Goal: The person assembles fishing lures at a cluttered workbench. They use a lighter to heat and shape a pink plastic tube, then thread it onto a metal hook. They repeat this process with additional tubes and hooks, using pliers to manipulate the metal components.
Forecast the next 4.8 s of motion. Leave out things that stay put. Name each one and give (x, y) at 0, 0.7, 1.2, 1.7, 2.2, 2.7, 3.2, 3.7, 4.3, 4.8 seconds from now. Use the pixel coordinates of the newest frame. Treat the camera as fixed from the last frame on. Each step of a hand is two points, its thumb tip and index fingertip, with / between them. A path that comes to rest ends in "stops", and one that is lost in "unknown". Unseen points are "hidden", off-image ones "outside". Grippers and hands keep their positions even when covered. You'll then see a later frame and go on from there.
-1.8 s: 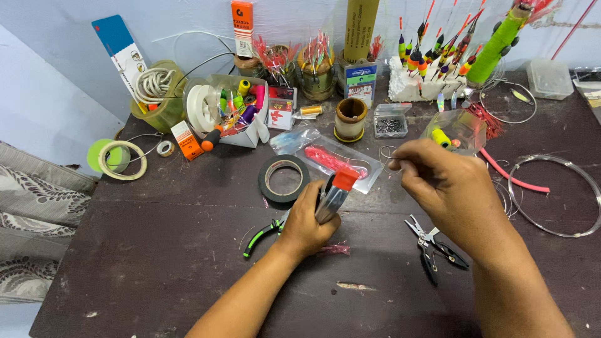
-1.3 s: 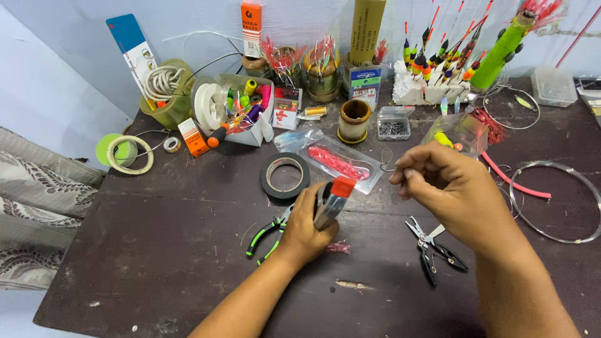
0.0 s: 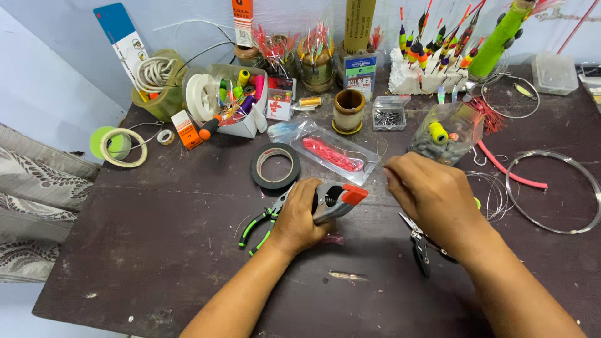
metal spring clamp with orange tips: (333, 203) (316, 204) (320, 206) stops
metal fishing hook: (372, 167) (367, 175) (363, 175) (352, 174) stops
left hand: (326, 215)/(325, 185) (314, 232)/(304, 200) stops
right hand: (386, 172)/(386, 173) (385, 177)/(382, 177) (386, 173)/(382, 177) (373, 170)/(368, 174) (373, 171)/(363, 172) stops

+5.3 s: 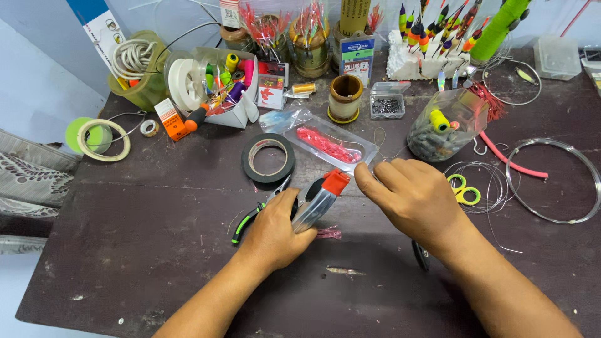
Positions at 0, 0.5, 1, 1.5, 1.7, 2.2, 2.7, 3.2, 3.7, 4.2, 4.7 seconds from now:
metal spring clamp with orange tips: (317, 205) (316, 208) (315, 200) (313, 207) (307, 206) (297, 209) stops
metal fishing hook: (347, 173) (346, 175) (349, 170) (348, 182) (341, 179) (329, 181) (332, 183) stops
left hand: (314, 226)/(303, 196) (315, 231)/(305, 197) (320, 217)/(301, 185) (320, 224)/(299, 187) (317, 224)/(296, 187) (299, 227)/(291, 190) stops
right hand: (372, 168)/(361, 170) (367, 176)/(356, 171) (411, 175)/(395, 159) (374, 205)/(366, 202) (357, 154)/(357, 152) (292, 109)/(289, 105) (268, 100)/(264, 104) (267, 100)/(262, 104) (259, 98)/(257, 100) (254, 92)/(256, 96) (261, 98)/(253, 99)

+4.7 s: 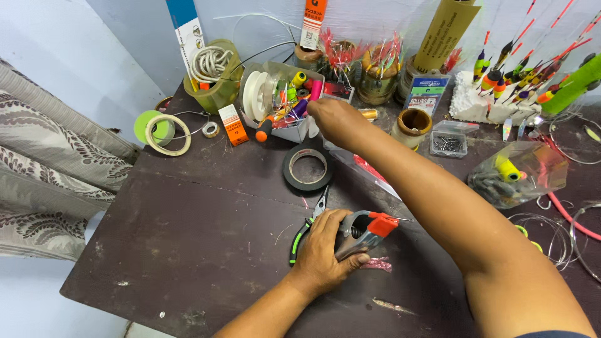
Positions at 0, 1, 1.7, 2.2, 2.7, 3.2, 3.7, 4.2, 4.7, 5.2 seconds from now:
metal spring clamp with orange tips: (362, 236) (363, 237) (364, 237) (365, 236) (363, 234) (362, 231) (385, 259) (372, 254) (368, 258) (367, 257)
metal fishing hook: (405, 220) (407, 221) (409, 220) (408, 220) (415, 231) (423, 243) (430, 255) (407, 237) (399, 246) (399, 245)
left hand: (369, 258)/(353, 217) (369, 259)/(354, 219) (370, 258)/(354, 219) (370, 259)/(353, 218) (368, 256)/(353, 215) (372, 254)/(354, 211) (395, 288)/(374, 226) (387, 279)/(373, 225) (391, 285)/(372, 231) (382, 290)/(367, 229)
right hand: (324, 117)/(316, 118) (318, 123)/(312, 120) (319, 120)/(312, 116) (312, 121)/(311, 110) (339, 109)/(339, 97) (439, 230)/(431, 220) (406, 276)/(408, 240) (385, 259)/(386, 230) (402, 265)/(399, 237) (402, 263)/(399, 247)

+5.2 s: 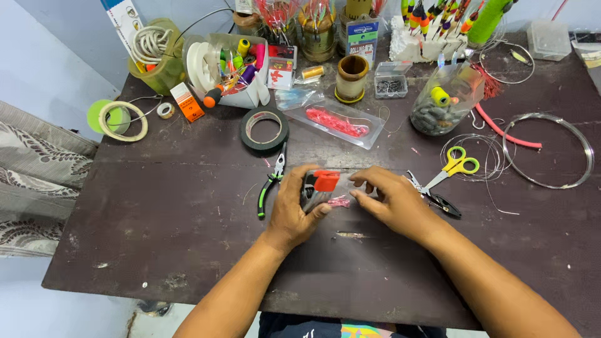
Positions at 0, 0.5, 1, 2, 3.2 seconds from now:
metal spring clamp with orange tips: (319, 191) (295, 183) (283, 178) (306, 165) (299, 165)
black tape roll: (264, 131) (263, 130) (290, 112) (324, 160) (324, 159)
left hand: (331, 212)/(317, 168) (297, 186)/(309, 173) (281, 178)/(301, 171) (322, 177)/(299, 150) (323, 219)/(321, 195)
right hand: (354, 194)/(349, 180) (301, 143)/(278, 129) (317, 133)/(305, 123) (348, 179)/(342, 175) (350, 216)/(346, 197)

